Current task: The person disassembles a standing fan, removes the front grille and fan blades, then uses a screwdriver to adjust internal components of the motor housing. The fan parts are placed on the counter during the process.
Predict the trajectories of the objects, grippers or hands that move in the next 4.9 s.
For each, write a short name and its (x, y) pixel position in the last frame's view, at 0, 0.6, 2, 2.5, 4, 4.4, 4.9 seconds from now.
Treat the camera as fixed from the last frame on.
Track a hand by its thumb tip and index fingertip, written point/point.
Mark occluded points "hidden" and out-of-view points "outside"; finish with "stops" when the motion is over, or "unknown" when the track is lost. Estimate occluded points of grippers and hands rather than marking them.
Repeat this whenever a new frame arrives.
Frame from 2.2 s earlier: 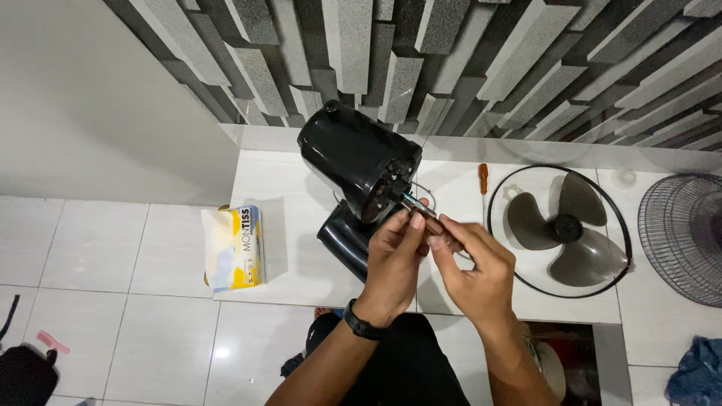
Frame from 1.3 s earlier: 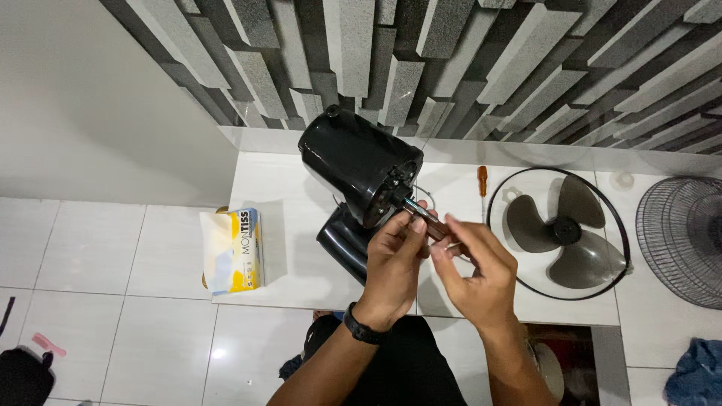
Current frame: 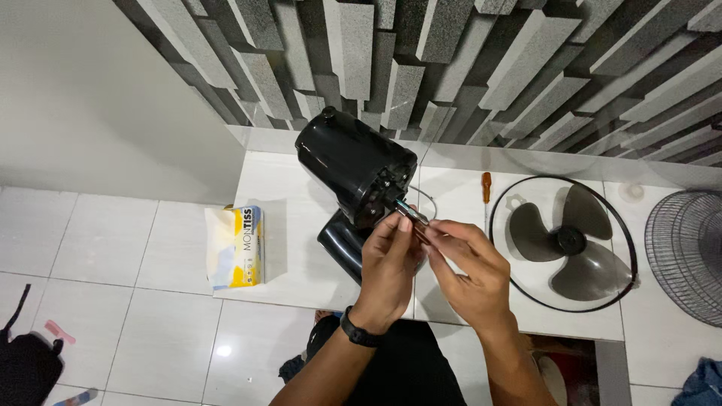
black fan body with motor housing: (357, 180) (357, 178) (395, 194) (395, 190) (369, 198) stops
stubby brown-handled screwdriver: (421, 230) (420, 222) (436, 196) (434, 192) (427, 199) (427, 200) (417, 195)
left hand: (405, 222)/(418, 218) (401, 225)/(419, 211) (412, 212)/(412, 150) (406, 206)/(409, 152) (396, 207)/(395, 159) stops
right hand: (424, 248)/(430, 228) (424, 243)/(436, 212) (444, 212)/(452, 194) (449, 203)/(449, 190) (428, 217)/(428, 184) (416, 206)/(418, 202) (409, 210)/(418, 188)

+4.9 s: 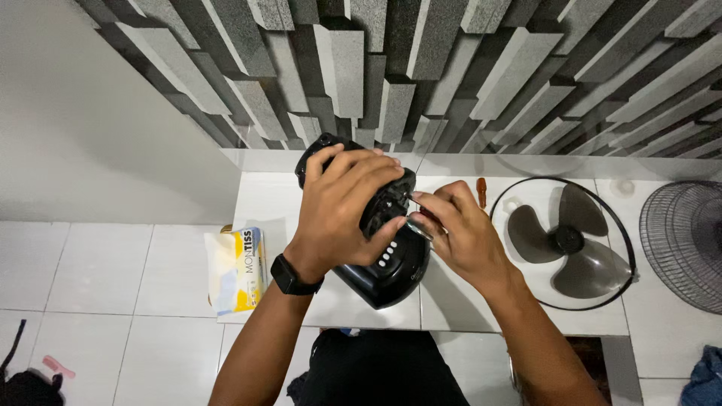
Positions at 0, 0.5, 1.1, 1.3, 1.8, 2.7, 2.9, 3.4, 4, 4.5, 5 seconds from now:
stubby brown-handled screwdriver: (422, 204) (430, 210) stops
left hand: (403, 218)/(398, 173) (401, 220)/(398, 173) (394, 202)/(401, 171) (388, 199)/(399, 169) stops
right hand: (414, 219)/(422, 197) (426, 222)/(433, 190) (427, 225)/(432, 189) (430, 226)/(431, 194) (432, 230)/(439, 201) (437, 226)/(444, 201) (436, 228)/(442, 201) (435, 229)/(432, 211) (431, 226)/(431, 209) (435, 224)/(444, 206) (438, 228)/(443, 208)

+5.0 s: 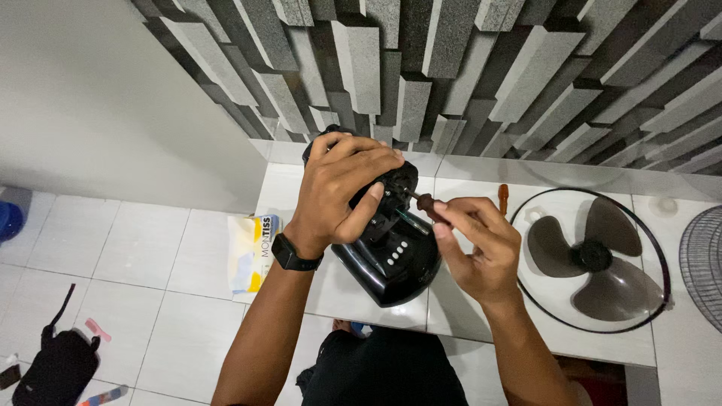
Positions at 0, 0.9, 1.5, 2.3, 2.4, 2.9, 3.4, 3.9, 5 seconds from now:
stubby brown-handled screwdriver: (430, 205) (436, 203) (436, 204) (470, 206) (468, 215) (443, 216) (430, 225) (423, 224) (430, 217)
left hand: (379, 191)/(396, 161) (379, 191)/(396, 161) (377, 191)/(396, 159) (379, 194)/(396, 162) (381, 195)/(396, 161) (373, 193)/(389, 161) (371, 189)/(393, 163) (344, 235)/(315, 205) (362, 241)/(357, 237)
right hand: (435, 223)/(438, 202) (436, 220)/(450, 196) (435, 217)/(449, 195) (480, 211)/(475, 194) (486, 215)/(477, 204) (407, 233)/(422, 193) (384, 230)/(401, 200) (384, 225)/(407, 209) (391, 220)/(411, 203)

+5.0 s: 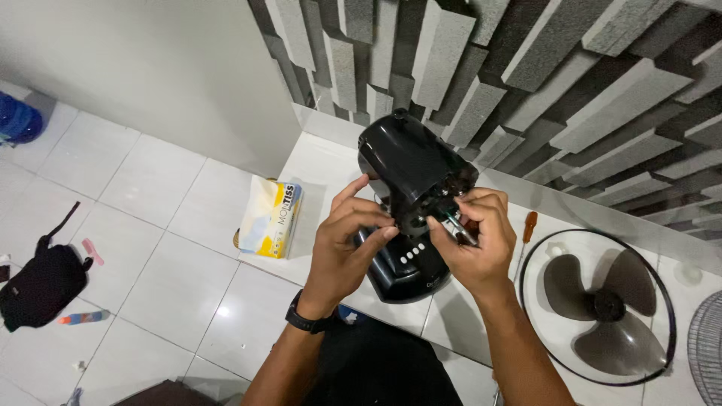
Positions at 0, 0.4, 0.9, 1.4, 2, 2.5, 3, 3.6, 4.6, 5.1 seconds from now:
stubby brown-handled screwdriver: (472, 224) (470, 224) (504, 208) hidden hidden (498, 161) (484, 193) (474, 189) (476, 193) (507, 228)
left hand: (396, 232)/(392, 226) (411, 239)/(390, 225) (396, 226)/(391, 184) (391, 221)/(435, 151) (381, 225)/(436, 154) (382, 223)/(434, 153) (387, 213)/(437, 154) (389, 214)/(437, 151) stops
right hand: (429, 217)/(457, 206) (428, 216)/(455, 201) (476, 197)/(478, 184) (449, 206)/(457, 173) (444, 212)/(463, 172) (469, 192)/(455, 157) (456, 202)/(446, 166) (449, 198)/(439, 168) (450, 200)/(443, 164) (466, 234)/(467, 206)

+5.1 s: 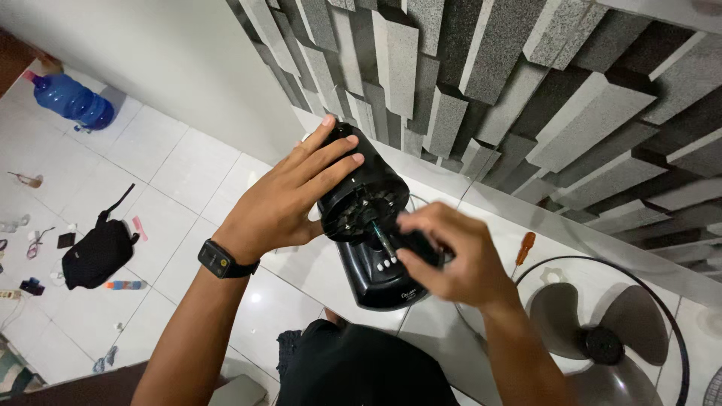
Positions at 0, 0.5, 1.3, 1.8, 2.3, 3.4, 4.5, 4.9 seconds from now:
black fan body with motor housing: (363, 194) (354, 194) (334, 202) (337, 203) (337, 200) (336, 202) (313, 203) (313, 203)
stubby brown-handled screwdriver: (440, 248) (427, 256) (406, 268) (401, 243) (393, 241) (394, 239) (341, 222) (346, 223)
left hand: (330, 223)/(363, 161) (322, 211)/(359, 158) (306, 207)/(336, 172) (310, 206)/(338, 167) (297, 206)/(336, 165) (290, 222)/(304, 200) (280, 201)/(298, 193) (307, 194)/(308, 152)
right hand: (397, 251)/(400, 221) (365, 253)/(369, 238) (371, 256)/(379, 252) (370, 232)/(386, 226) (366, 231)/(386, 230) (368, 230)/(386, 235) (311, 241)/(332, 207) (313, 247)/(332, 218)

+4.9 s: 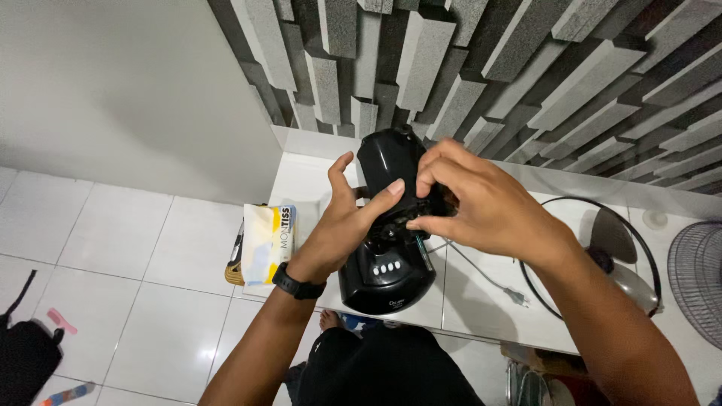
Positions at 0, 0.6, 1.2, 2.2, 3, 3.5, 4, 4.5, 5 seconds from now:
black fan body with motor housing: (393, 194) (397, 197) (393, 200) (389, 198) (383, 204) (380, 203) (378, 206) (370, 216) (327, 222)
stubby brown-handled screwdriver: (444, 200) (462, 220) (454, 231) hidden hidden hidden (494, 241) (491, 268) (484, 255)
left hand: (395, 184)/(350, 153) (392, 188)/(351, 154) (388, 174)/(354, 157) (387, 182)/(348, 162) (390, 182)/(344, 164) (385, 181)/(353, 162) (383, 179)/(353, 160) (355, 196)/(336, 187) (412, 311)/(411, 314)
right hand: (412, 232)/(429, 198) (412, 229)/(430, 204) (420, 215)/(439, 178) (370, 219)/(455, 177) (364, 231)/(437, 190) (350, 236)/(438, 184) (495, 236)/(490, 213) (484, 260)/(491, 264) (500, 249)/(506, 244)

